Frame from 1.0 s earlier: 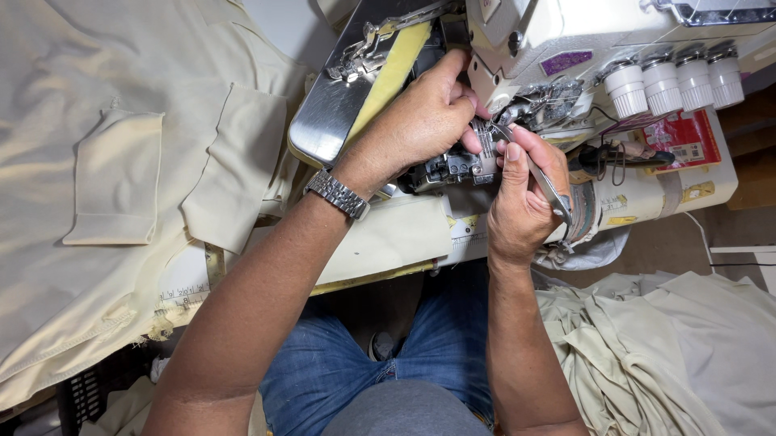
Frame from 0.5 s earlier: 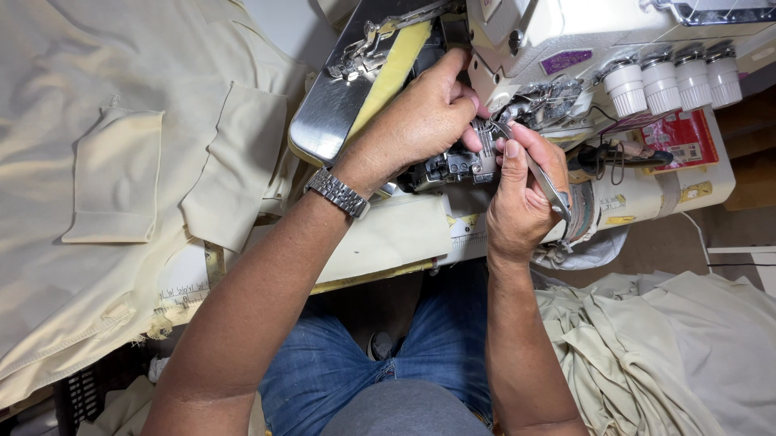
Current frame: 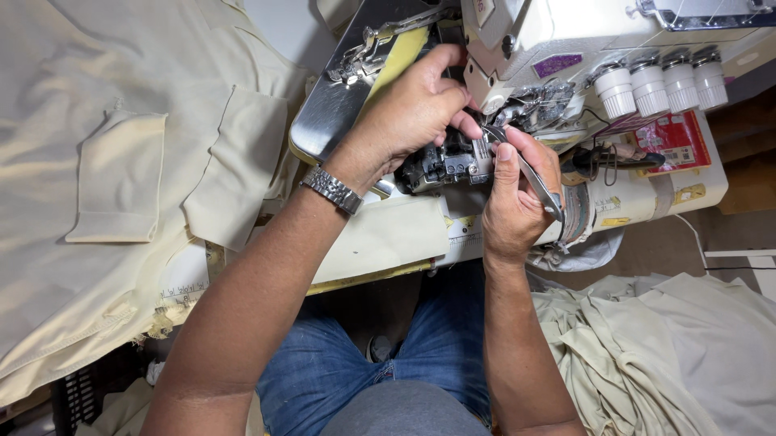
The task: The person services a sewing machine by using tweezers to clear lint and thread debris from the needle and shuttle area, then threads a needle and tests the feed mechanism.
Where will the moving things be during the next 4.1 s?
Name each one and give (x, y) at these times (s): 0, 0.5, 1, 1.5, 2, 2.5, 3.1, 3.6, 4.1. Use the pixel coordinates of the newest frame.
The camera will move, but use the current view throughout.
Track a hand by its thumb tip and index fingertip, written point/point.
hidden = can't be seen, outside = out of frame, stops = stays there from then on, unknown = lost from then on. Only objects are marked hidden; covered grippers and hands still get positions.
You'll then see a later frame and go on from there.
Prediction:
metal tweezers: (530, 173) (529, 176) (526, 173) (525, 172) (529, 173) (532, 185) (524, 180) (530, 183) (533, 192)
thin white thread: (484, 125) (482, 123) (468, 118) (467, 127) (468, 116) (468, 116) (482, 123) (487, 121) (457, 92)
left hand: (478, 93)/(484, 66) (479, 111)/(480, 82) (430, 105)/(434, 74) (442, 120)/(451, 125) (450, 113)/(445, 120) (452, 107)/(449, 113) (469, 123)/(467, 129) (475, 124)/(467, 129) (440, 67)/(431, 75)
right hand: (508, 148)/(511, 132) (510, 147)/(510, 133) (506, 145)/(504, 132) (506, 145)/(503, 133) (503, 144)/(505, 131) (510, 156)/(513, 140) (505, 153)/(510, 138) (507, 156)/(512, 142) (517, 172)/(521, 155)

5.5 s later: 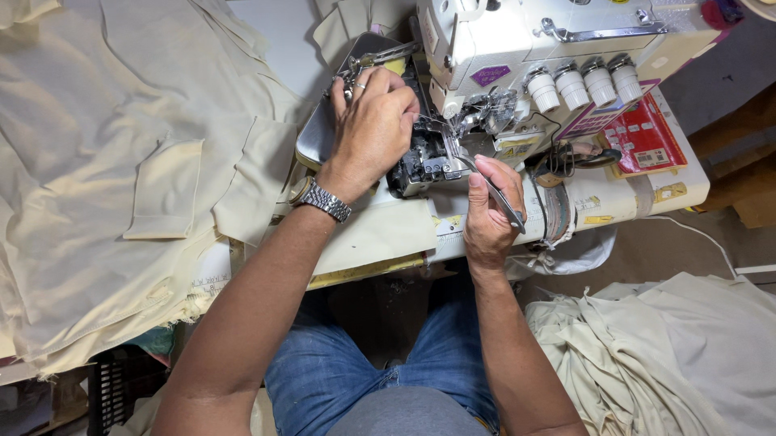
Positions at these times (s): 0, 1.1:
left hand: (410, 115)/(411, 121) (400, 54)/(407, 50)

